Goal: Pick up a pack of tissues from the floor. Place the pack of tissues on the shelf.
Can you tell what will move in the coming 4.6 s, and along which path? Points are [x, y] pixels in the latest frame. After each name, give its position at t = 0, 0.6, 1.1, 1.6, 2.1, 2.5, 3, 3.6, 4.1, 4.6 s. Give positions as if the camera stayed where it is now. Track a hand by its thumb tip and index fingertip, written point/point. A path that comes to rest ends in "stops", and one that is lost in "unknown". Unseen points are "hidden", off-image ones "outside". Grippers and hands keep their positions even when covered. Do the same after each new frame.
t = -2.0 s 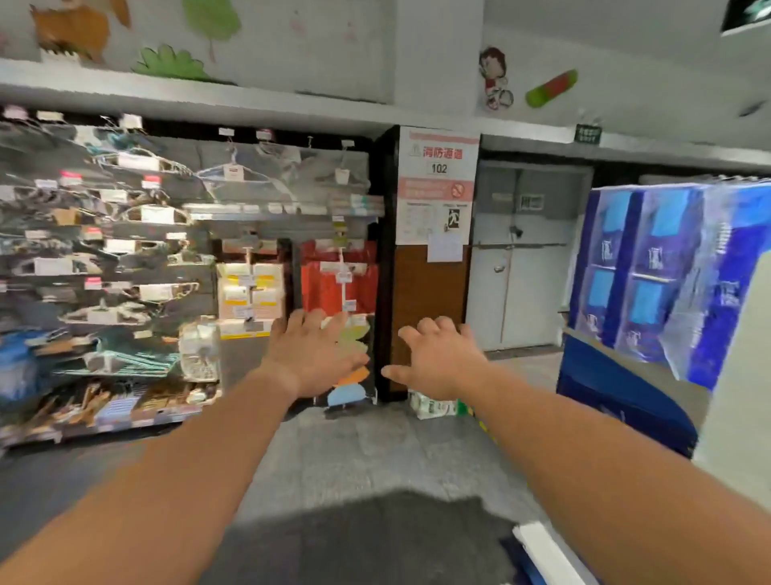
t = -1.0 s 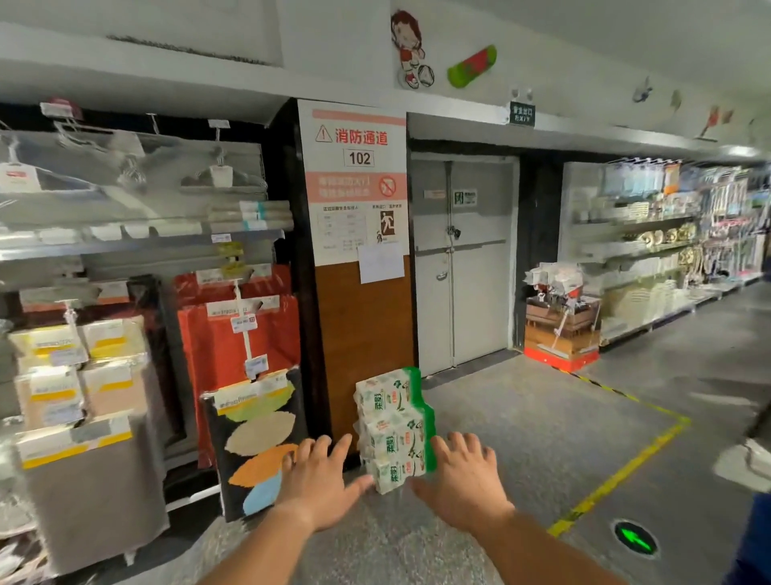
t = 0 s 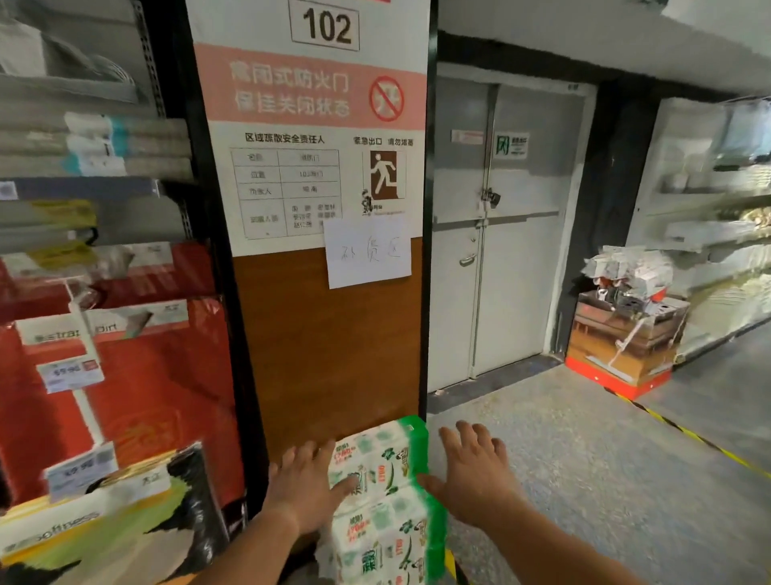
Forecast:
white and green tissue pack: [376, 461] [376, 461] [379, 458] [376, 463] [356, 420] [324, 356] outside hidden hidden hidden
left hand: [357, 473]/[330, 435] [379, 389]/[350, 379] [372, 448]/[346, 423] [368, 469]/[351, 433] [348, 428]/[327, 393] [316, 362]/[279, 313] outside unknown
right hand: [417, 467]/[442, 421] [403, 384]/[405, 368] [392, 445]/[388, 415] [399, 453]/[388, 421] [385, 410]/[370, 378] [367, 335]/[338, 294] [145, 372]/[12, 235] unknown

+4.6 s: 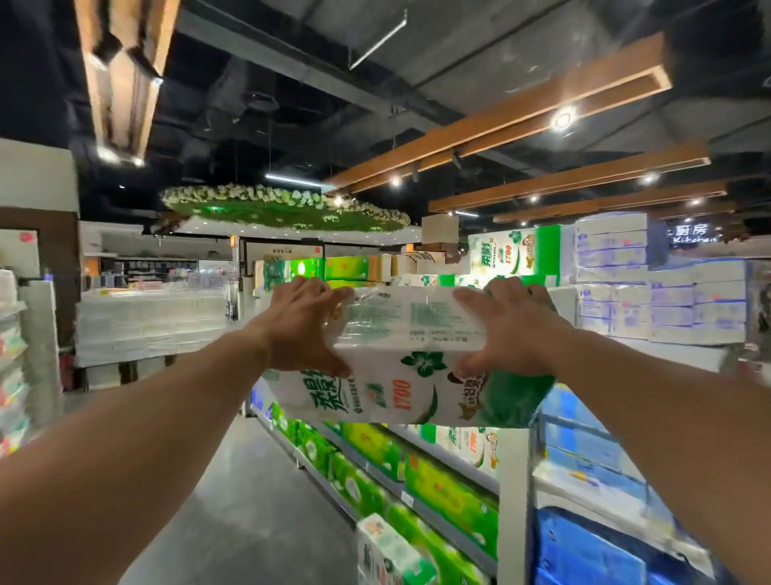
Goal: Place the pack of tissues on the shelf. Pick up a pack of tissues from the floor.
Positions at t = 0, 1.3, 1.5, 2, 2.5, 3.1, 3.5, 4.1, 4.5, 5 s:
white and green tissue pack: [406, 357] [383, 251] [392, 248] [408, 245] [420, 252] [427, 256] [431, 256] [420, 255] [409, 258] [409, 258]
left hand: [351, 371]/[353, 286] [369, 264]/[368, 237] [382, 258]/[380, 232] [404, 249]/[404, 226] [416, 255]/[420, 233] [423, 252]/[426, 244] [431, 248]/[430, 243] [426, 255]/[423, 239] [426, 272]/[432, 255] [390, 294]/[406, 275]
right hand: [451, 365]/[456, 285] [393, 260]/[398, 237] [403, 256]/[406, 235] [416, 248]/[424, 229] [432, 251]/[440, 232] [442, 244]/[450, 238] [437, 246]/[452, 240] [432, 252]/[441, 239] [425, 271]/[436, 258] [386, 293]/[395, 280]

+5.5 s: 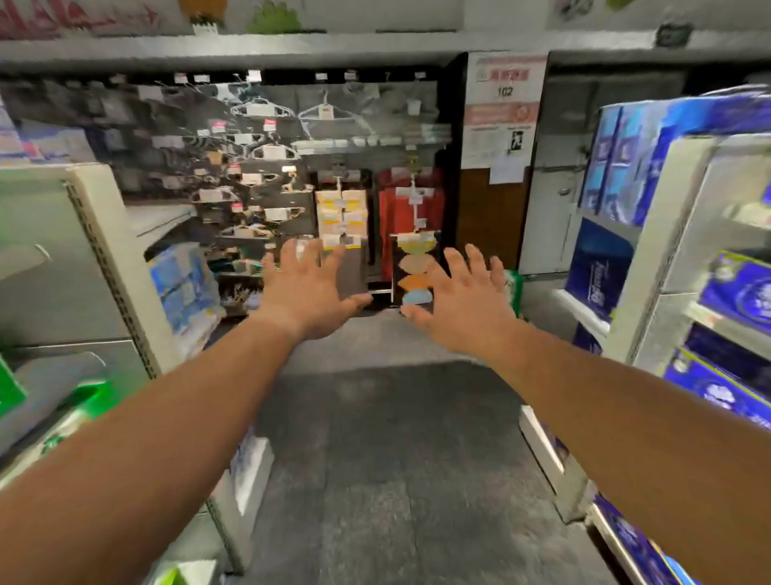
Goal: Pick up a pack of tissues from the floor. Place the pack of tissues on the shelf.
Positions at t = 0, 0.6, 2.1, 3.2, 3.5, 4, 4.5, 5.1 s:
left hand: [371, 291]/[338, 240] [438, 256]/[422, 227] [482, 219]/[476, 214] [511, 215]/[503, 215] [511, 219]/[501, 220] [505, 259]/[491, 260] [502, 281]/[491, 273] [498, 284]/[491, 275]
right hand: [404, 301]/[425, 259] [459, 265]/[480, 239] [487, 226]/[502, 222] [520, 213]/[526, 214] [523, 221]/[527, 220] [515, 260]/[515, 257] [509, 281]/[507, 272] [511, 283]/[506, 275]

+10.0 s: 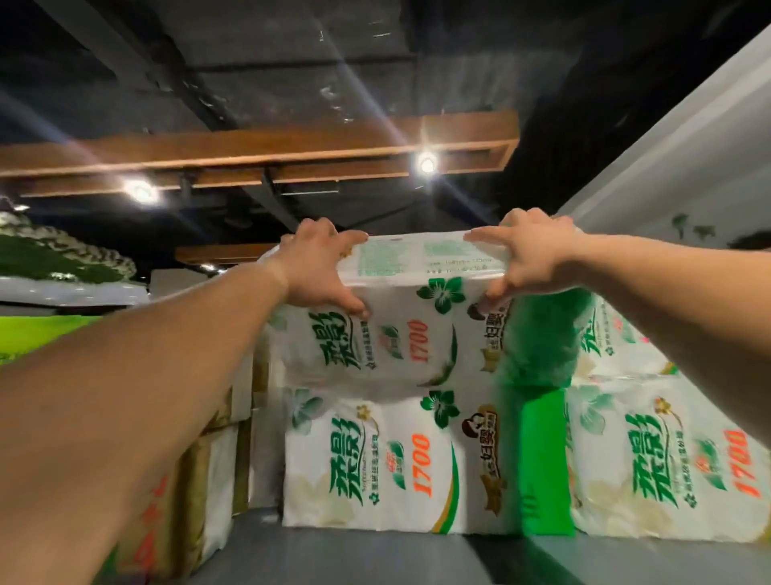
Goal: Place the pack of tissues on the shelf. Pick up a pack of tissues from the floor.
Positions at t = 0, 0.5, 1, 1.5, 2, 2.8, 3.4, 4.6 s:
white and green tissue pack: [424, 311] [417, 324] [418, 325] [398, 319] hidden hidden hidden hidden
left hand: [366, 310]/[364, 231] [398, 294]/[365, 280] [394, 295]/[361, 272] [533, 286]/[497, 223] unknown
right hand: [472, 305]/[463, 227] [432, 301]/[466, 268] [428, 302]/[458, 250] [578, 283]/[618, 223] unknown

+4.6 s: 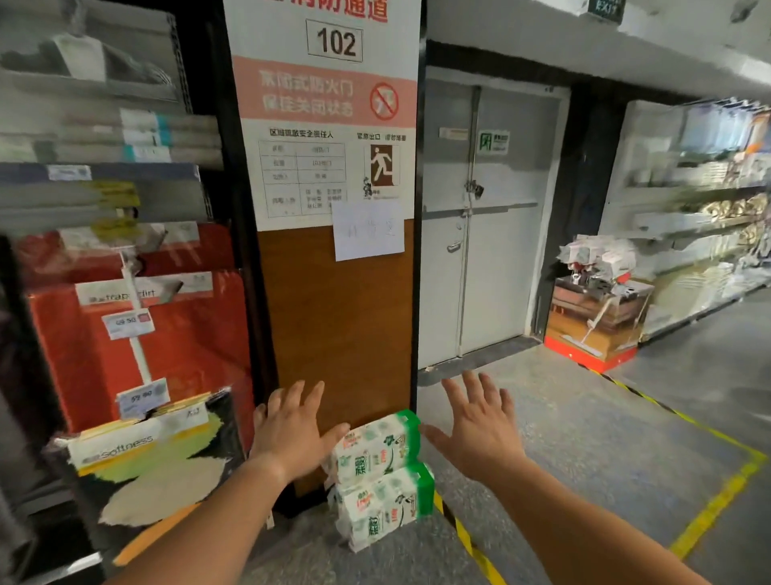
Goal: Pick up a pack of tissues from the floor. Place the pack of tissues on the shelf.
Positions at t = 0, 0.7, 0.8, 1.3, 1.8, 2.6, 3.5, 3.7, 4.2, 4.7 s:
white and green tissue pack: [373, 447] [373, 447] [373, 447] [377, 446] [374, 454] [368, 388] [182, 283] outside hidden hidden
left hand: [348, 417]/[318, 375] [371, 361]/[351, 351] [368, 369]/[350, 365] [378, 435]/[354, 415] [374, 448]/[352, 423] [366, 379]/[346, 354] [256, 275]/[102, 150] unknown
right hand: [421, 418]/[445, 372] [406, 354]/[409, 338] [399, 363]/[402, 347] [392, 420]/[385, 403] [396, 440]/[385, 414] [397, 367]/[382, 344] [298, 243]/[237, 158] [139, 298]/outside unknown

